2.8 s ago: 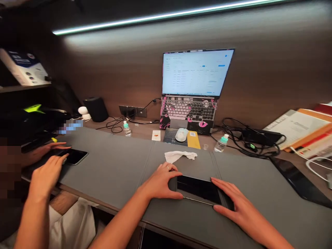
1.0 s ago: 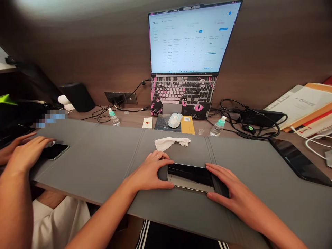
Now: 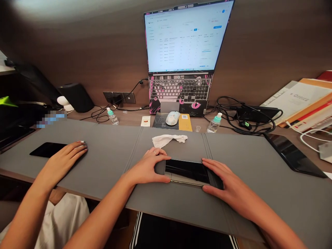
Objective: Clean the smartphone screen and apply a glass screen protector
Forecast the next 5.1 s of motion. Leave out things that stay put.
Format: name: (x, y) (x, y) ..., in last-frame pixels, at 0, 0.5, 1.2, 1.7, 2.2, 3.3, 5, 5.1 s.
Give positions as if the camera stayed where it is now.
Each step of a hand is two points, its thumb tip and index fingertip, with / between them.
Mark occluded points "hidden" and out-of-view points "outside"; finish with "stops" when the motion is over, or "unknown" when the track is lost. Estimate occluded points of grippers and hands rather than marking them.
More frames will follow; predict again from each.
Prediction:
right hand: (203, 183)/(200, 161) (204, 183)/(201, 161) (205, 184)/(200, 162) (204, 185)/(201, 162) (205, 182)/(202, 161) (178, 167)/(170, 172) unknown

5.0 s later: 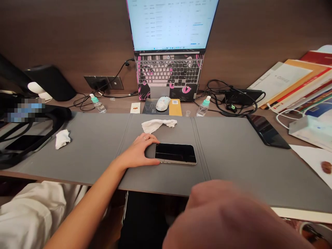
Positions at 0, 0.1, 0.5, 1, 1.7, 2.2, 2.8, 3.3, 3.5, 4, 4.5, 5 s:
white cleaning wipe: (158, 125) (158, 125) (152, 129) (170, 147) (160, 148) (161, 155) (160, 144) (158, 143) (169, 142) (192, 139) (178, 150) (192, 160)
left hand: (158, 162)/(161, 145) (159, 162)/(161, 145) (159, 162)/(161, 145) (159, 163)/(160, 145) (159, 163)/(160, 145) (157, 170)/(161, 145) (155, 151)/(157, 137) (152, 144)/(156, 138) (149, 141)/(153, 138) (158, 166)/(161, 143) (158, 163)/(161, 144) (157, 163)/(161, 144)

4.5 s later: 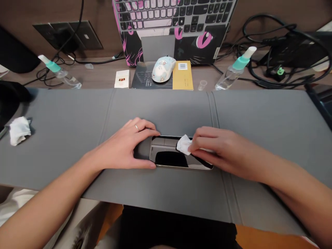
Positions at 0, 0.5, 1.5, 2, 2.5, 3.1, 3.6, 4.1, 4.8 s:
white cleaning wipe: (185, 145) (207, 163) (207, 140) (190, 162) (206, 169) (207, 146) (211, 147) (217, 150) (221, 154)
left hand: (154, 165)/(160, 136) (154, 164)/(159, 136) (155, 165)/(160, 137) (170, 150)/(168, 140) (166, 137)/(165, 137) (160, 124)/(158, 128) (155, 120)/(151, 124) (160, 130)/(156, 133) (151, 126)/(166, 124)
right hand: (194, 151)/(193, 157) (215, 164)/(216, 177) (206, 141)/(206, 144) (196, 165)/(194, 168) (208, 172)/(212, 178) (206, 144)/(209, 149) (208, 144)/(208, 149) (206, 143)/(208, 148) (231, 137)/(212, 136)

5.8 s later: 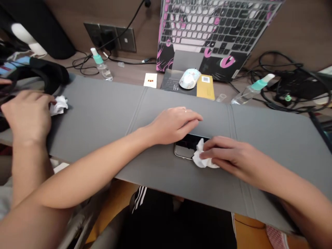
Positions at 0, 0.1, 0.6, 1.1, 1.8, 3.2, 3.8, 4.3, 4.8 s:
white cleaning wipe: (203, 157) (189, 158) (217, 165) (210, 148) (225, 149) (250, 133) (223, 149) (183, 133) (178, 132)
left hand: (195, 118)/(199, 122) (193, 113)/(195, 120) (187, 106)/(186, 116) (186, 110)/(183, 122) (184, 107)/(175, 111) (184, 154)/(188, 135) (180, 153)/(181, 132) (180, 152)/(188, 117) (179, 116)/(182, 111)
right hand: (210, 157)/(200, 162) (195, 155)/(189, 161) (220, 162)/(216, 168) (210, 144)/(206, 148) (248, 157)/(237, 154) (252, 135)/(243, 135) (229, 152)/(216, 154) (188, 137)/(181, 139) (183, 135)/(177, 138)

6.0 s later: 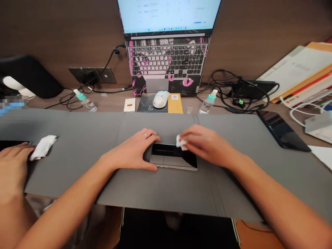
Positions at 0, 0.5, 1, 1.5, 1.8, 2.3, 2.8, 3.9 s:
white cleaning wipe: (182, 142) (194, 146) (199, 151) (198, 151) (198, 150) (198, 149) (197, 143) (197, 143)
left hand: (156, 166)/(160, 143) (154, 164)/(159, 144) (154, 164)/(158, 144) (154, 164)/(158, 145) (155, 164)/(158, 145) (154, 164)/(158, 145) (155, 165)/(156, 146) (176, 193)/(179, 135)
right hand: (187, 141)/(180, 144) (194, 143)/(191, 147) (194, 152)/(196, 150) (193, 151)/(197, 151) (192, 150)/(196, 151) (193, 146)/(198, 150) (189, 138)/(185, 130) (174, 177)/(171, 143)

